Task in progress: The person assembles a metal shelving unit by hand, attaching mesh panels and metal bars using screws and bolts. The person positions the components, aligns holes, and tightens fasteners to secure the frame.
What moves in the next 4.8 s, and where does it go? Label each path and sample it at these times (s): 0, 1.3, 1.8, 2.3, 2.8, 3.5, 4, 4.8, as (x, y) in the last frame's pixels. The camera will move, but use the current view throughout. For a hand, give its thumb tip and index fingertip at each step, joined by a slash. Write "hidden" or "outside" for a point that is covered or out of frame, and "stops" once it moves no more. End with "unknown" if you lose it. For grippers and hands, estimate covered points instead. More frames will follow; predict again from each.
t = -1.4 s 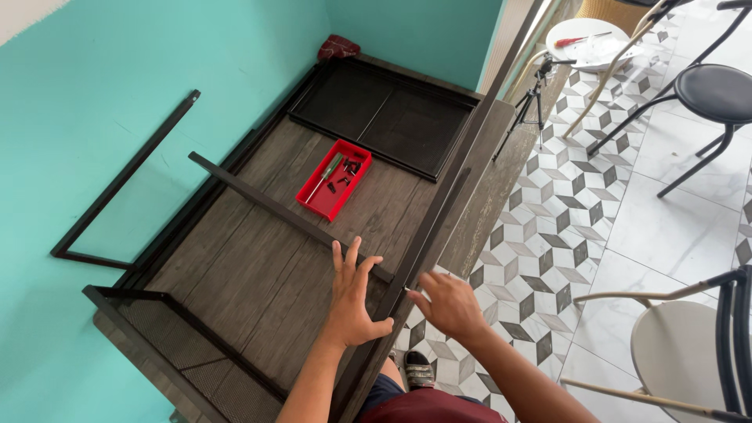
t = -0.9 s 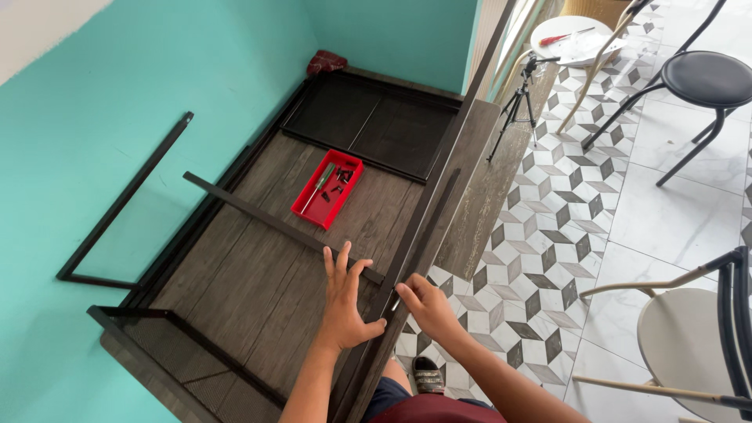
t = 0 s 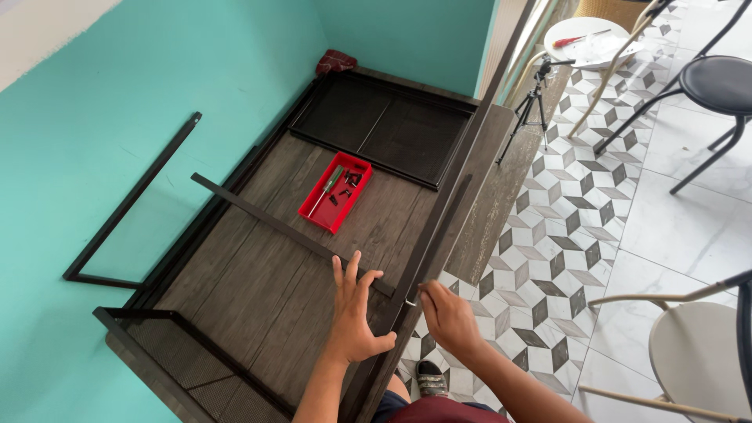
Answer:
silver hex key: (412, 300) (422, 297) (418, 300) (412, 316) (413, 312) (407, 304) (407, 303) (403, 315)
right hand: (422, 298)/(425, 297) (429, 274)/(423, 299) (419, 304)/(429, 302) (423, 295)/(416, 326) (424, 305)/(420, 308) (409, 314)/(411, 312) (417, 311)/(410, 307) (414, 324)/(399, 319)

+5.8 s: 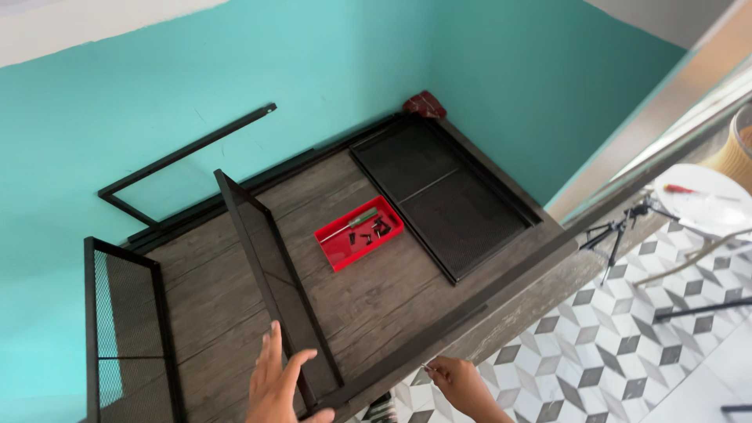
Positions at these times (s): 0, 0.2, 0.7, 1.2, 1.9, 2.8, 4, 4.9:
silver hex key: (430, 369) (444, 380) hidden hidden hidden hidden hidden hidden
left hand: (330, 406)/(315, 337) (323, 352)/(307, 309) (290, 352)/(303, 322) (288, 351)/(304, 322) (292, 348)/(304, 324) (348, 321)/(331, 298) unknown
right hand: (434, 372)/(432, 367) (454, 373)/(444, 370) (515, 275)/(502, 284) (459, 267)/(443, 267) (423, 280)/(417, 281) (345, 308)/(337, 305) (305, 203)/(295, 179) (313, 185)/(312, 181)

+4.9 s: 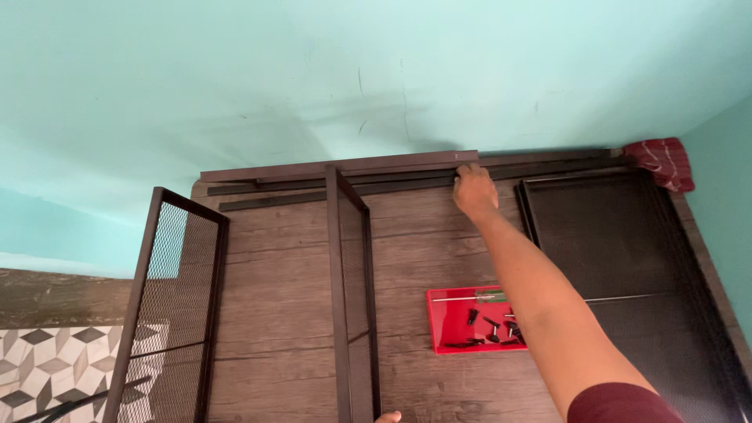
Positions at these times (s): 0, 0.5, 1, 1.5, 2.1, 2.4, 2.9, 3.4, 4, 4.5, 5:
silver hex key: hidden hidden hidden (445, 422) (436, 420) (428, 411) outside hidden hidden outside outside
short black metal bar: (347, 182) (337, 180) (351, 193) (414, 198) (611, 293) outside outside outside outside outside outside
right hand: (457, 179)/(457, 172) (442, 167)/(455, 164) (452, 188)/(448, 181) (537, 212)/(542, 193) (749, 334)/outside outside outside outside outside outside outside

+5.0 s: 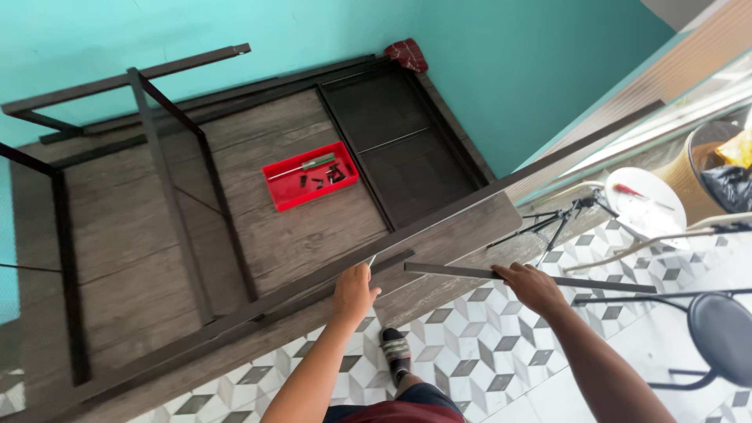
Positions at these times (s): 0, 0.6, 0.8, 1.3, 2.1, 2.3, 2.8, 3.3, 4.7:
silver hex key: (372, 261) (386, 256) (390, 254) (400, 250) (428, 271) (396, 270) (378, 279) hidden hidden
short black metal bar: (529, 278) (549, 237) (546, 235) (584, 249) (569, 263) (546, 260) (529, 265) (527, 232) (541, 214)
left hand: (379, 290)/(366, 278) (405, 272)/(400, 264) (405, 274)/(400, 266) (405, 274)/(399, 266) (444, 282)/(437, 288) (418, 273)/(411, 283) (402, 281)/(394, 289) (421, 271)/(404, 265) (418, 269)/(414, 263)
right hand: (502, 280)/(494, 265) (517, 249)/(506, 238) (514, 247)/(503, 237) (565, 237)/(562, 242) (587, 249)/(583, 257) (556, 248)/(552, 255) (485, 290)/(488, 263) (470, 251)/(459, 243) (472, 245)/(460, 234)

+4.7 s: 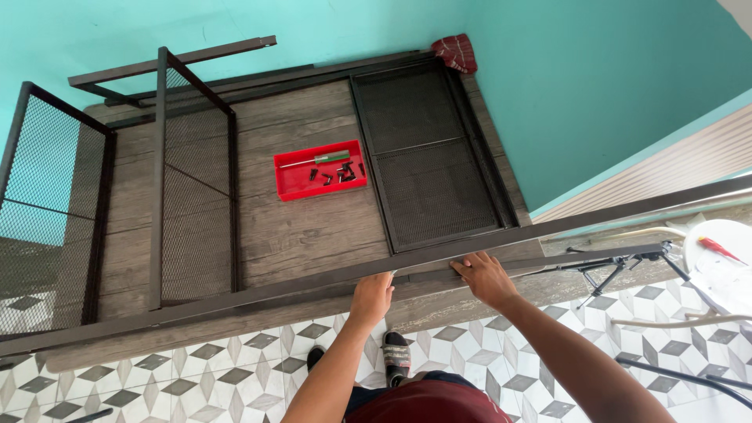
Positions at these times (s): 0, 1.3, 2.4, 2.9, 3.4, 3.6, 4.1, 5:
silver hex key: hidden hidden hidden (391, 273) (326, 317) hidden hidden hidden
short black metal bar: (529, 263) (535, 264) (523, 259) (517, 252) (497, 264) stops
left hand: (393, 287)/(389, 280) (394, 287)/(390, 279) (395, 290)/(392, 279) (396, 296)/(387, 289) (326, 332)/(330, 345) (305, 354)/(303, 366) (233, 348)/(240, 352) (166, 262)/(161, 256)
right hand: (462, 277)/(453, 262) (466, 278)/(456, 265) (451, 281)/(436, 262) (452, 273)/(443, 262) (402, 291)/(401, 273) (308, 345)/(293, 326) (234, 357)/(227, 327) (327, 201)/(324, 187)

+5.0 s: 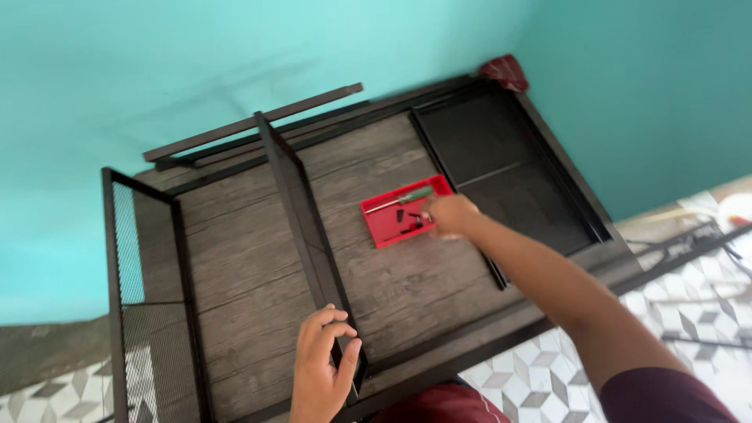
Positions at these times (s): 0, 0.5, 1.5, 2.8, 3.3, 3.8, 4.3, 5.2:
silver hex key: hidden hidden hidden hidden outside outside (578, 387) (570, 381)
red tray with screwdriver and screws: (408, 210) (419, 203) (252, 296) (240, 310) stops
small black screw: hidden hidden hidden hidden (331, 402) (523, 414) (537, 369) (550, 375)
left hand: (357, 340)/(351, 334) (339, 337)/(333, 335) outside/(122, 416) (161, 413)/(154, 411) outside (512, 405)/(514, 399) (527, 364)/(527, 362) (543, 369)/(539, 368)
right hand: (434, 231)/(428, 216) (440, 221)/(420, 219) (279, 302)/(280, 299) (240, 331)/(237, 326) (335, 408)/(338, 400) outside/(537, 418) (588, 395)/(575, 379) (578, 384)/(578, 384)

